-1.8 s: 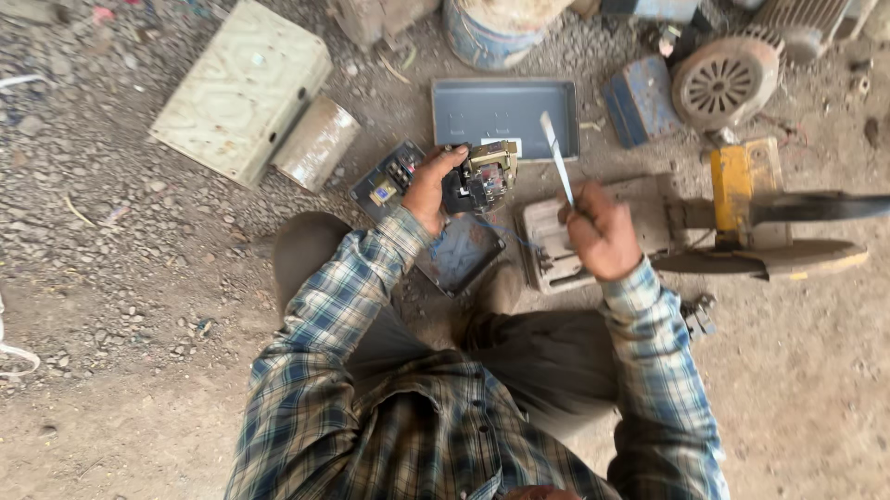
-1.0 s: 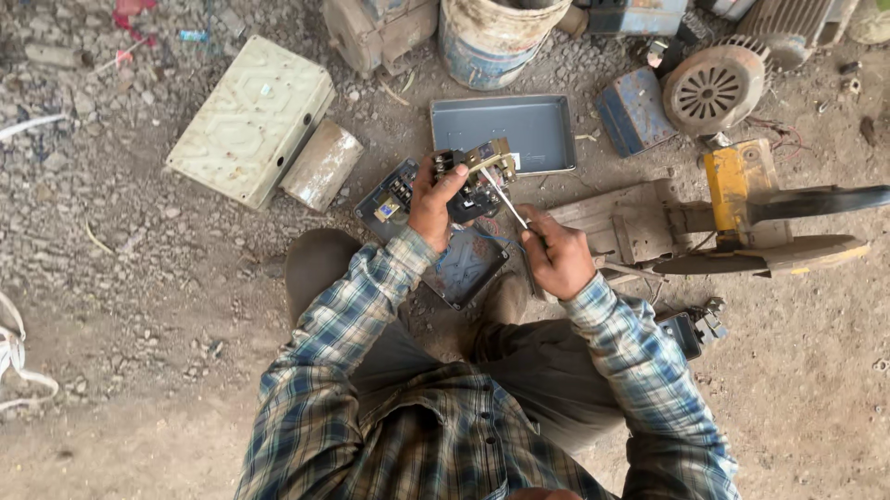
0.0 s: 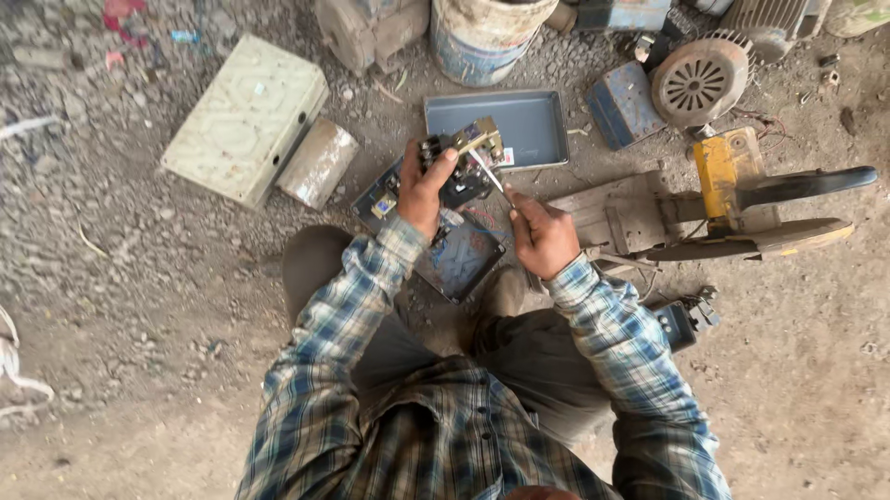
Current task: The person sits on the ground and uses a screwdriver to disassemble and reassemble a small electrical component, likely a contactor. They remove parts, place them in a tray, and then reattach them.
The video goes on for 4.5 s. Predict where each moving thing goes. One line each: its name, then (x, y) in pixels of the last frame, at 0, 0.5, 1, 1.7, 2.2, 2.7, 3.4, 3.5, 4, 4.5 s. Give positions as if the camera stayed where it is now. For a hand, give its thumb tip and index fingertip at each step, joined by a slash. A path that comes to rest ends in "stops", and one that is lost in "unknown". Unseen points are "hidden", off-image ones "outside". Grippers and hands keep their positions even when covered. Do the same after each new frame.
green-handled screwdriver: (503, 192) (513, 202) (509, 195) (502, 214) (508, 203) (525, 199) (505, 242) (523, 216) (498, 211) (496, 226)
black contactor body with terminals: (452, 174) (448, 179) (474, 198) (467, 212) (466, 218) (471, 217) (463, 208) (466, 198) (464, 207) (459, 203)
brass frame with black contact carrier: (474, 143) (464, 143) (503, 205) (496, 225) (494, 221) (500, 215) (488, 211) (495, 204) (495, 216) (494, 222)
left hand: (448, 157)/(444, 144) (425, 140)/(442, 142) (495, 216)/(490, 175) (477, 238)/(490, 201) (469, 227)/(485, 197) (471, 226)/(489, 191) (464, 202)/(483, 177) (463, 213)/(469, 165) (482, 243)/(472, 168) (466, 250)/(467, 162)
right hand: (515, 213)/(508, 186) (511, 219)/(510, 197) (500, 227)/(516, 208) (494, 246)/(509, 218) (498, 231)/(517, 224) (502, 218)/(508, 211) (492, 221)/(505, 208) (502, 207)/(515, 193) (490, 235)/(500, 193) (488, 229)/(497, 196)

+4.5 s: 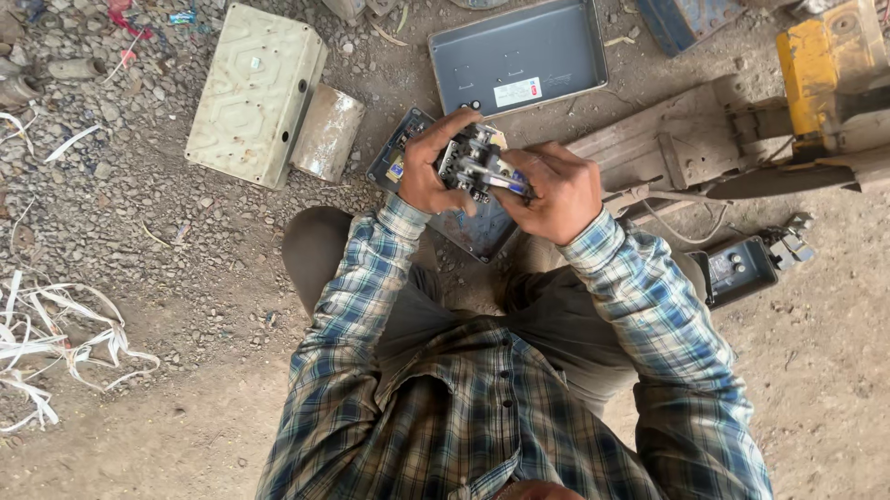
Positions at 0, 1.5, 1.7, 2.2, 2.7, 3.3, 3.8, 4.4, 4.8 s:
green-handled screwdriver: (509, 183) (641, 88) (646, 85) (628, 91) (609, 93) (555, 100) (585, 78) (598, 71) (556, 104)
black contactor body with terminals: (469, 160) (500, 172) (504, 185) (506, 207) stops
brass frame with black contact carrier: (508, 178) (629, 100) (655, 85) (687, 116) (536, 87) (510, 76) (532, 90) (514, 130) (483, 145)
small brass plate: hidden (567, 129) (568, 128) (548, 146) (506, 125) (510, 128) (563, 69) (568, 87) (536, 117)
left hand: (478, 212)/(475, 112) (506, 187)/(492, 145) (514, 203)/(501, 169) (497, 91)/(519, 57) (441, 48)/(454, 36) (446, 80)/(446, 44) (482, 107)/(472, 87) (470, 127)/(473, 74) (440, 126)/(473, 81)
right hand: (501, 187)/(506, 149) (613, 86)/(586, 92) (611, 84)/(590, 90) (583, 103)/(570, 99) (565, 96)/(555, 86) (515, 118)/(509, 102) (549, 88)/(556, 49) (570, 71)/(560, 51) (532, 114)/(524, 98)

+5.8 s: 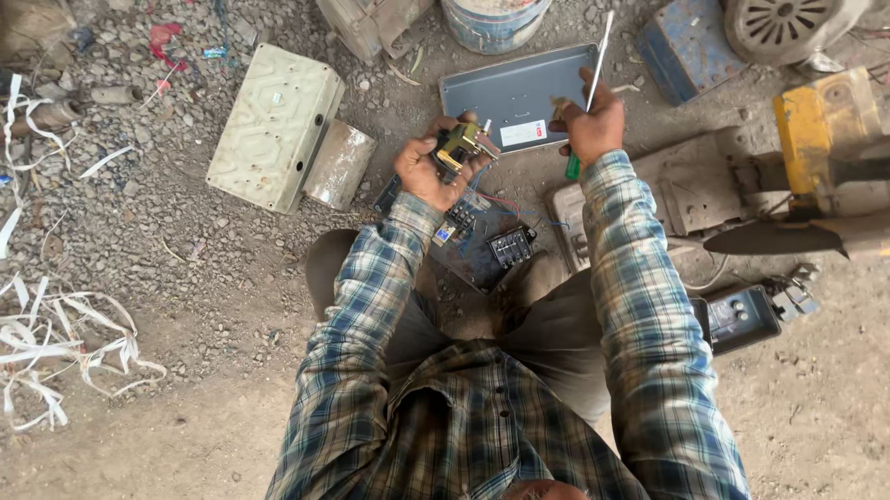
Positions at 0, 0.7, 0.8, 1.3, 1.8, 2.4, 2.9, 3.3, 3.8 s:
green-handled screwdriver: (591, 96) (606, 91) (608, 90) (622, 85) (635, 81) (632, 80) (632, 60) (611, 67) (615, 61)
black contactor body with terminals: (512, 247) (512, 247) (512, 247) (512, 247) (512, 247) (508, 221) (505, 230) stops
brass frame with black contact carrier: (460, 147) (489, 98) (493, 90) (511, 52) (511, 52) (511, 52) (509, 37) (504, 47) outside
small brass plate: (560, 108) hidden hidden hidden hidden hidden (541, 79) stops
left hand: (429, 140)/(452, 127) (450, 117)/(455, 114) (453, 133)/(456, 132) (484, 210)/(482, 203) (484, 153)/(479, 157) (523, 226)/(518, 194) (483, 100)/(435, 75) (475, 99)/(453, 90) (501, 121)/(478, 65)
right hand: (567, 106)/(585, 70) (597, 98)/(592, 118) (595, 95)/(593, 117) (600, 84)/(601, 61) (608, 79)/(612, 61) (626, 98)/(625, 76) (629, 93)/(638, 46) (621, 106)/(623, 72) (613, 114)/(612, 82)

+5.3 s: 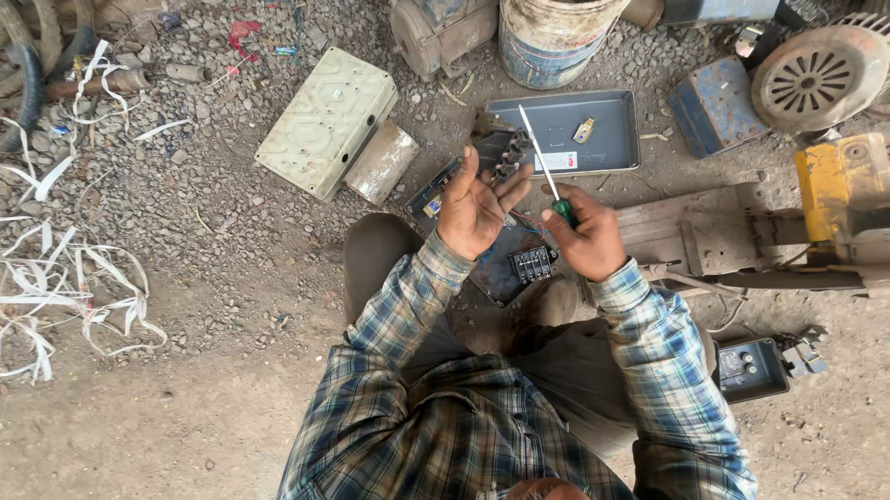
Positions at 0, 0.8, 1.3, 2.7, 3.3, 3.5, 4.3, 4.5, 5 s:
green-handled screwdriver: (547, 172) (546, 174) (533, 200) (527, 215) (514, 209) (521, 202) (512, 196) (517, 199) (518, 188)
brass frame with black contact carrier: (501, 150) (455, 161) (415, 156) (519, 136) (527, 143) (525, 143) (520, 139) (548, 134) (603, 152)
left hand: (465, 151)/(500, 146) (497, 191)/(490, 177) (432, 145)/(461, 140) (446, 152)/(462, 156) (446, 153)/(456, 157) (440, 152)/(455, 154) (447, 141)/(457, 136) (458, 136)/(467, 127) (472, 125)/(484, 110)
right hand: (546, 214)/(547, 190) (550, 214)/(550, 188) (555, 240)/(554, 218) (554, 242)/(557, 226) (530, 234)/(547, 216) (546, 222)/(555, 207) (528, 217)/(545, 216) (523, 227)/(548, 212) (541, 210)/(538, 217)

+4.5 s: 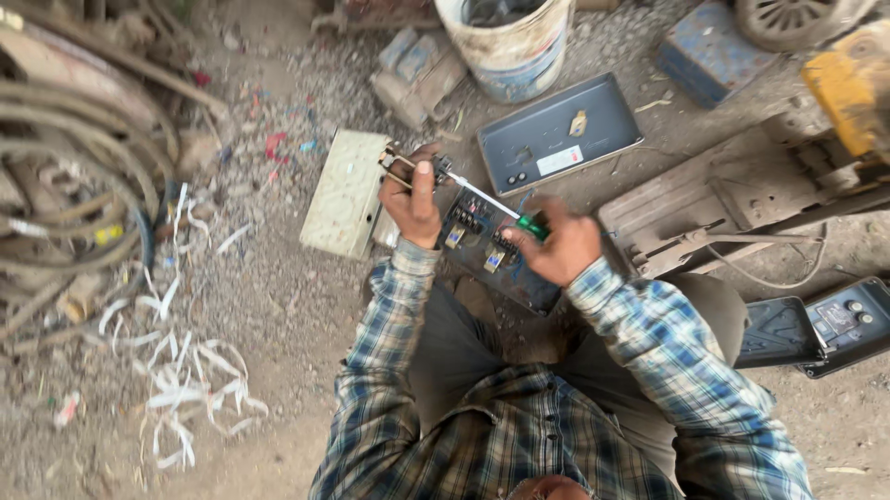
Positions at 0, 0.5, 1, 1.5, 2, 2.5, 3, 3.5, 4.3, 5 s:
green-handled screwdriver: (501, 207) (499, 197) (512, 197) (511, 195) (509, 202) (517, 201) (515, 203) (518, 202) (530, 145) (536, 143)
brass frame with black contact carrier: (414, 169) (417, 159) (429, 161) (428, 162) (427, 165) (432, 162) (430, 167) (426, 165) (456, 99) (459, 97)
left hand: (422, 167)/(432, 155) (428, 154)/(440, 137) (438, 154)/(451, 148) (443, 156)/(450, 144) (442, 159)/(451, 150) (431, 160)/(453, 153) (426, 161)/(446, 157) (421, 160)/(440, 157) (458, 84)/(478, 79) (462, 87)/(480, 83)
right hand: (512, 233)/(535, 212) (525, 212)/(529, 218) (532, 219)/(548, 231) (534, 231)/(548, 220) (532, 221)/(536, 227) (542, 220)/(547, 229) (537, 226)/(556, 223) (533, 229)/(557, 218) (542, 174)/(568, 168) (553, 167)/(572, 172)

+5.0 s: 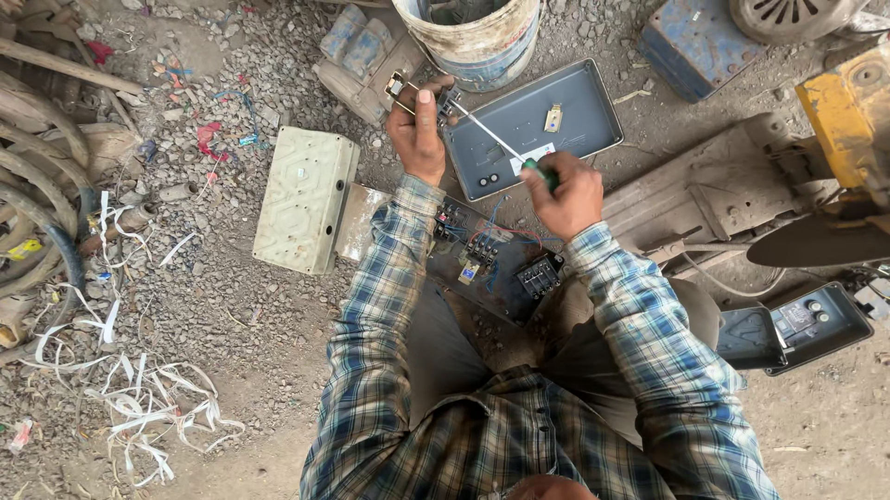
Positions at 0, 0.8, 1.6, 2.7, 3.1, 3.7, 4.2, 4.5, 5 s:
green-handled screwdriver: (506, 146) (509, 161) (500, 168) (500, 191) (504, 178) (506, 173) stops
brass frame with black contact carrier: (421, 100) (427, 103) (428, 105) (432, 123) (429, 107) (432, 102) (444, 107) stops
left hand: (423, 90)/(443, 83) (394, 86)/(432, 86) (393, 88)/(432, 85) (412, 116)/(433, 104) (413, 94)/(434, 87) (419, 88)/(440, 83) (431, 90)/(455, 88) (423, 91)/(447, 88) (421, 89)/(449, 86)
right hand: (525, 171)/(546, 175) (533, 183)/(542, 174) (521, 186)/(532, 175) (509, 211)/(503, 201) (516, 201)/(527, 177) (522, 200)/(534, 183) (520, 198)/(545, 180) stops

